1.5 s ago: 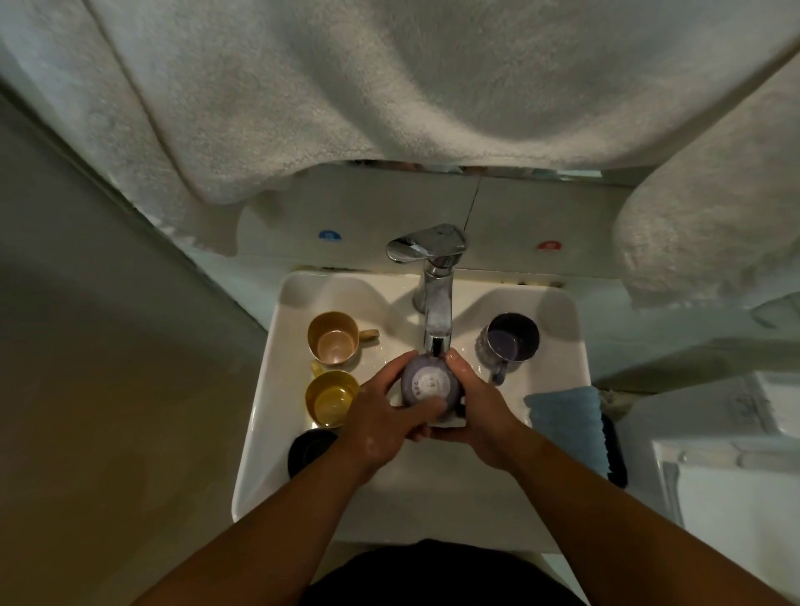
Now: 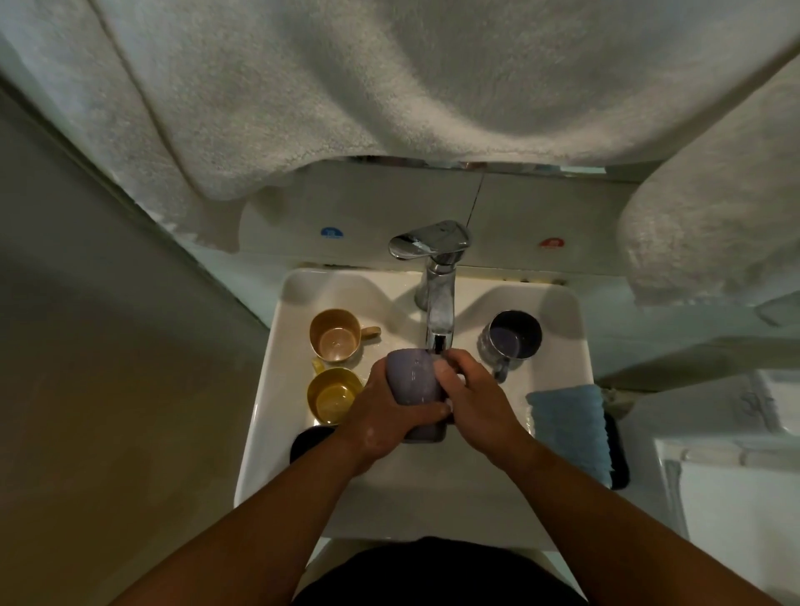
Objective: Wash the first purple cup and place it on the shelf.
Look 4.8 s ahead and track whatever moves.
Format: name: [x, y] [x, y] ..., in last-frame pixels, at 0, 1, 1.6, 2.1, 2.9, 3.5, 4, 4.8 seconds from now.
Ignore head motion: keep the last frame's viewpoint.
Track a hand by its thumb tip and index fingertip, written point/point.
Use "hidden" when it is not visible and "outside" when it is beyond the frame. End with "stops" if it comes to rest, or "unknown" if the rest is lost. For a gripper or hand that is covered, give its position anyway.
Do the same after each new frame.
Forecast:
purple mug with white label: [418, 392] [414, 384] [416, 372] [417, 373] [420, 394] [423, 385] stops
left hand: [447, 411]/[403, 354] [401, 351]/[412, 362] [418, 351]/[398, 333] [417, 349]/[395, 331] [434, 395]/[431, 375] [430, 431]/[411, 355] [423, 421]/[415, 348] [428, 423]/[415, 344]
right hand: [438, 359]/[430, 354] [424, 384]/[426, 347] [430, 372]/[432, 342] [428, 381]/[434, 343] [439, 366]/[435, 355] [427, 381]/[428, 383] [433, 389]/[436, 383] [436, 376]/[440, 397]

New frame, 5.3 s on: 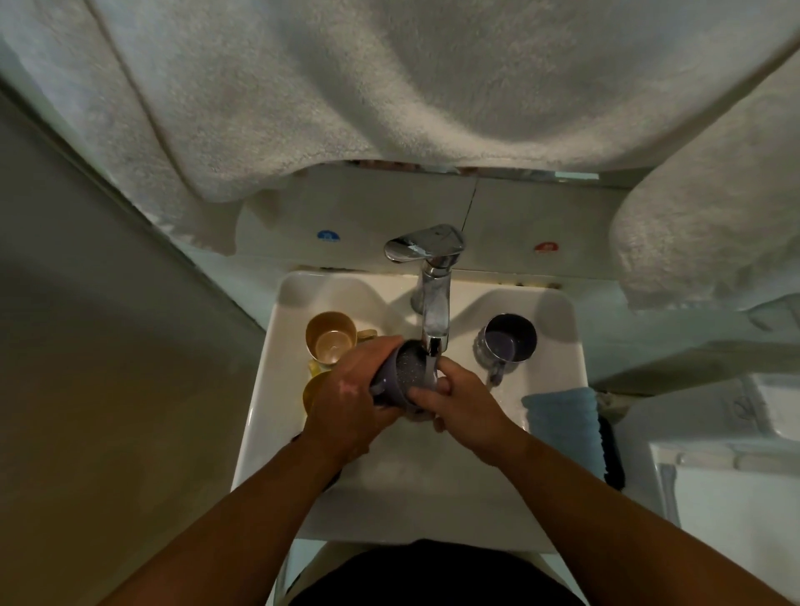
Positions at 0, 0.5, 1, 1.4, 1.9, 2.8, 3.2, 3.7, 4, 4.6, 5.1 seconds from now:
purple mug with white label: [406, 376] [407, 387] [403, 388] [405, 395] [407, 394] [413, 393] [417, 399] [413, 398] [417, 398] [433, 393] [449, 382]
left hand: [416, 404]/[397, 343] [419, 407]/[400, 351] [401, 421]/[396, 358] [405, 427]/[402, 356] [421, 428]/[398, 355] [430, 430]/[410, 365] [430, 435]/[408, 362] [428, 445]/[408, 364] [432, 437]/[419, 359] [451, 431]/[433, 368] [455, 363]/[434, 357]
right hand: [409, 392]/[413, 375] [430, 401]/[428, 390] [425, 405]/[421, 391] [425, 410]/[422, 394] [433, 388]/[433, 398] [420, 393]/[417, 410] [434, 399]/[440, 411] [425, 379]/[438, 394] [430, 400]/[429, 387] [422, 374]/[420, 358] [456, 358]/[455, 344]

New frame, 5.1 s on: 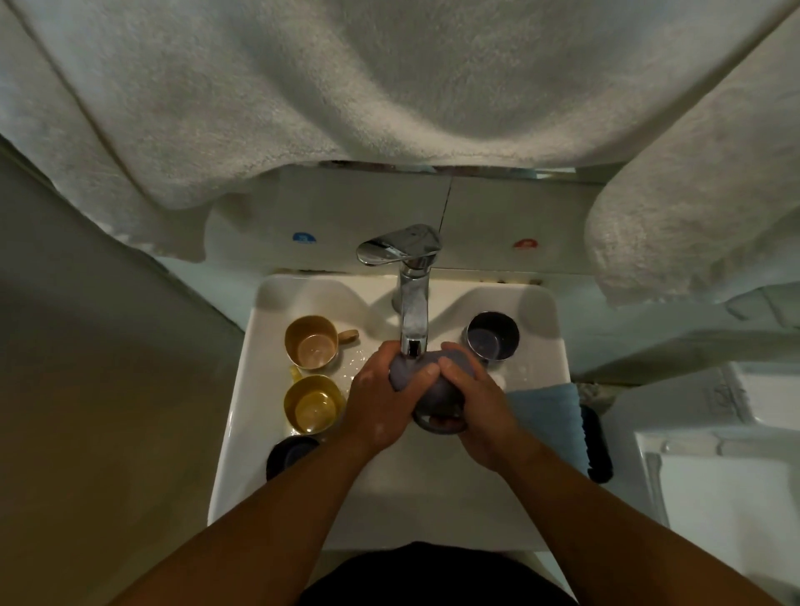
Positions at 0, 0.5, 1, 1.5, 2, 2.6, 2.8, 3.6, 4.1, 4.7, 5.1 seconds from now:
purple mug with white label: [431, 384] [425, 385] [409, 396] [400, 390] [410, 389] [408, 407] [416, 406] [401, 405] [400, 405] [411, 389] [416, 397]
left hand: [435, 366]/[416, 359] [419, 361]/[414, 346] [387, 362]/[388, 355] [370, 356]/[369, 349] [406, 395]/[396, 360] [402, 370]/[392, 371] [407, 378]/[409, 362] [398, 382]/[393, 374] [390, 370]/[391, 371] [422, 403]/[397, 361] [412, 374]/[400, 355]
right hand: [438, 359]/[437, 345] [442, 352]/[429, 361] [430, 351]/[414, 371] [405, 385]/[407, 365] [427, 361]/[418, 357] [409, 380]/[416, 367] [423, 376]/[428, 366] [401, 372]/[389, 376] [394, 356]/[392, 371] [423, 364]/[416, 358] [432, 369]/[429, 364]

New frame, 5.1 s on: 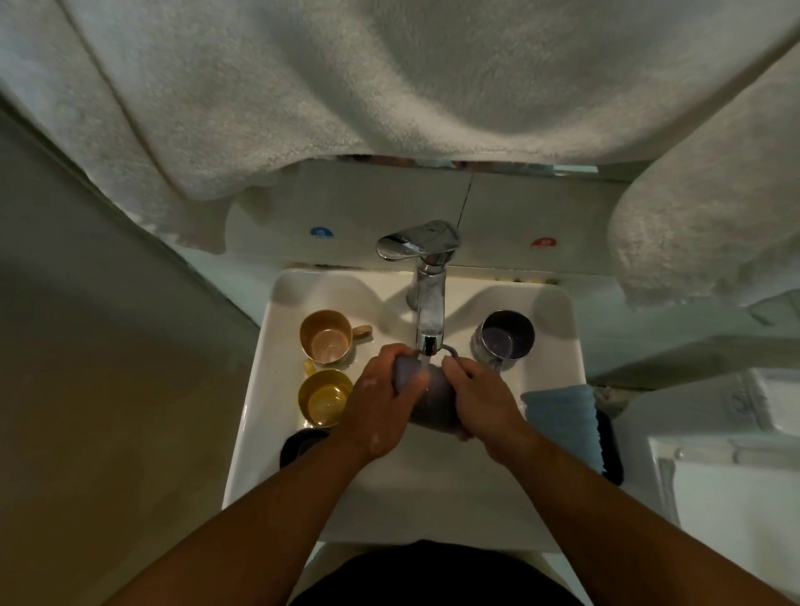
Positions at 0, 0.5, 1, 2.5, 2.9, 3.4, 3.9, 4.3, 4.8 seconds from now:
purple mug with white label: [430, 394] [432, 384] [421, 383] [449, 393] [417, 396] [411, 391] [418, 390] [419, 390] [408, 393]
left hand: [427, 371]/[415, 351] [428, 357]/[413, 334] [423, 394]/[402, 347] [426, 361]/[435, 364] [383, 355]/[404, 374] [359, 366]/[382, 383] [377, 413]/[382, 395] [378, 420]/[377, 396] [409, 440]/[388, 366]
right hand: [447, 366]/[443, 361] [441, 351]/[435, 363] [420, 367]/[429, 350] [467, 361]/[449, 383] [396, 423]/[413, 370] [392, 425]/[418, 363] [391, 425]/[418, 364] [393, 422]/[419, 365] [411, 399]/[426, 365]

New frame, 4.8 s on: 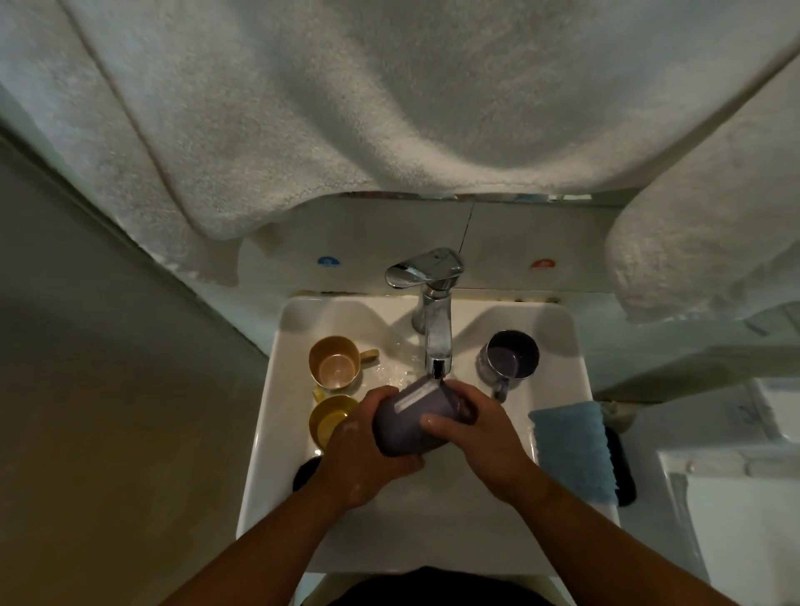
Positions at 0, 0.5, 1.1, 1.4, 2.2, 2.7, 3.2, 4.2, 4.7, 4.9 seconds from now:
purple mug with white label: [419, 416] [413, 412] [398, 416] [446, 466] [504, 459] [532, 475] [513, 472] [487, 452] [491, 437] [490, 445]
light blue cloth: [574, 450] [574, 450] [574, 450] [582, 452] [603, 457] [600, 466] [675, 482] [568, 512] [570, 489] [564, 504]
left hand: [422, 463]/[397, 389] [430, 441]/[391, 371] [422, 445]/[398, 372] [448, 502]/[432, 414] [510, 489]/[483, 420] [550, 499]/[492, 434] [521, 522]/[477, 445] [489, 450]/[470, 405] [508, 481]/[463, 371] [471, 425]/[476, 422]
right hand: [422, 422]/[435, 387] [447, 344]/[451, 290] [397, 354]/[406, 281] [511, 415]/[530, 380] [596, 457]/[590, 436] [589, 449]/[596, 422] [643, 449]/[632, 431] [521, 515]/[500, 477] [516, 487]/[488, 447] [530, 496]/[506, 479]

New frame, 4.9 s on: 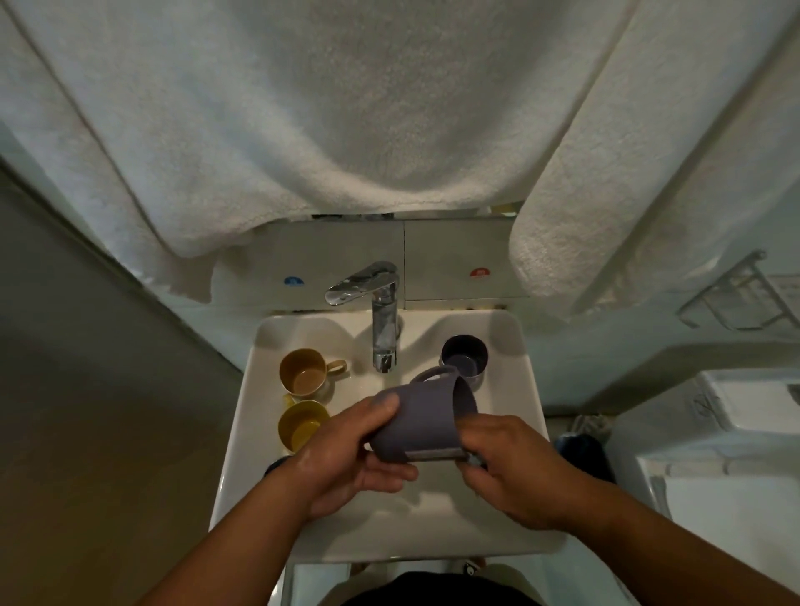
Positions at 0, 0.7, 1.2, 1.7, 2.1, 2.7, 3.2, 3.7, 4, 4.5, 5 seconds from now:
purple mug with white label: [420, 420] [431, 428] [422, 436] [435, 428] [451, 418] [452, 414] [435, 417] [422, 427] [423, 432] [420, 424] [433, 425]
light blue cloth: [475, 460] [489, 465] [485, 468] [494, 460] [511, 482] [513, 442] [503, 436] [432, 403] [425, 409] [410, 404] [443, 386]
left hand: [398, 399]/[412, 404] [425, 462]/[412, 385] [418, 464]/[413, 385] [421, 422]/[420, 386] [441, 471]/[425, 372] [432, 471]/[416, 372] [427, 451]/[406, 381] [433, 453]/[396, 384] [448, 460]/[410, 382] [461, 463]/[422, 385] [455, 475]/[423, 387]
right hand: [455, 462]/[436, 450] [450, 472]/[429, 441] [454, 477]/[422, 460] [445, 469]/[429, 428] [463, 467]/[445, 410] [468, 456]/[446, 413] [485, 472]/[445, 421] [454, 393]/[453, 362] [448, 412]/[439, 370] [427, 413]/[416, 384] [462, 388]/[446, 362]

